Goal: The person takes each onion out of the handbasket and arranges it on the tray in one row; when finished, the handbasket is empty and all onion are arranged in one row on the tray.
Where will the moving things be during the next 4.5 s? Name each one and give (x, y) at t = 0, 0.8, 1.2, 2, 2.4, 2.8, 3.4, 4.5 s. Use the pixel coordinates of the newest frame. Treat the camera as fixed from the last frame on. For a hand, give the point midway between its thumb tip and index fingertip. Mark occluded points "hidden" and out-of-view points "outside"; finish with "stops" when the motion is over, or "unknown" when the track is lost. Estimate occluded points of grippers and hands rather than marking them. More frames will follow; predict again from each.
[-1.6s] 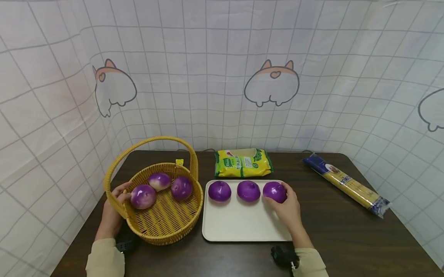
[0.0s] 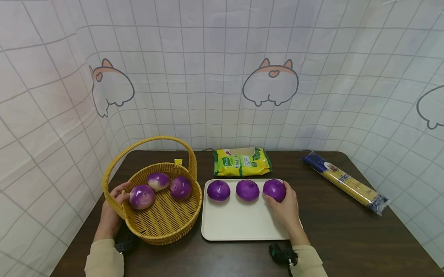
right hand: (273, 186) (274, 186) (280, 182) (253, 186) (229, 197) (209, 204) (187, 196) (176, 186)

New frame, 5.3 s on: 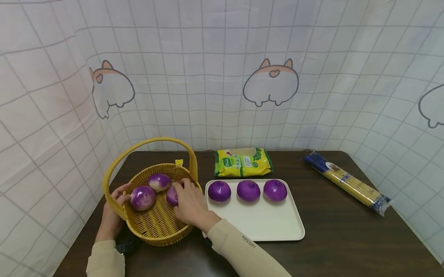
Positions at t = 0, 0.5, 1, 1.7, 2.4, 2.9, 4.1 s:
purple and white onion: (176, 195) (167, 203) (166, 204) (167, 206) (171, 200) (173, 203) (197, 200)
right hand: (175, 193) (172, 200) (165, 203) (164, 205) (167, 197) (171, 201) (197, 197)

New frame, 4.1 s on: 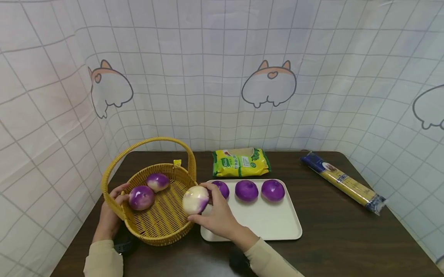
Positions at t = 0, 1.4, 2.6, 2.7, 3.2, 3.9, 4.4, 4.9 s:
purple and white onion: (196, 200) (218, 216) stops
right hand: (196, 197) (218, 210) (218, 213) (218, 214) (218, 214) (218, 211) (222, 205) (225, 202)

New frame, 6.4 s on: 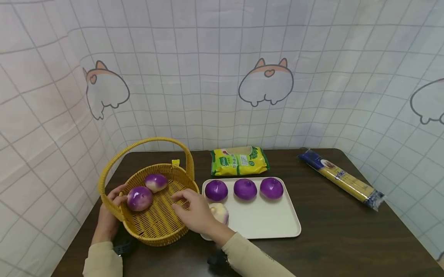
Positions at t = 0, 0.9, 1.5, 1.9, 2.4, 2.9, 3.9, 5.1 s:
purple and white onion: (139, 199) (139, 199) (139, 199) (139, 200) (139, 199) (138, 207) (141, 218) (162, 207)
right hand: (174, 198) (159, 195) (148, 196) (147, 198) (144, 202) (140, 205) (139, 213) (157, 204)

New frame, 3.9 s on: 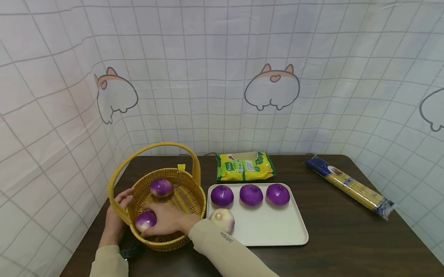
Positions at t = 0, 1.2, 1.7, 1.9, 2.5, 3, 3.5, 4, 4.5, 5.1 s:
purple and white onion: (146, 222) (168, 210) (186, 205) (190, 204) (200, 205) (215, 205) (233, 204) (251, 198) (255, 206) (253, 214)
right hand: (145, 217) (164, 208) (181, 203) (186, 203) (198, 203) (212, 203) (230, 201) (248, 195) (252, 201) (250, 210)

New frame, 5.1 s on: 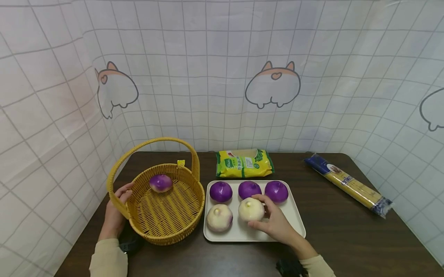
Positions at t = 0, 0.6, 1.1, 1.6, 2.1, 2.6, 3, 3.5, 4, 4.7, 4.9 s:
right hand: (248, 207) (247, 211) (246, 214) (246, 215) (247, 212) (247, 212) (248, 208) (251, 206) (255, 202) (256, 198) (253, 194)

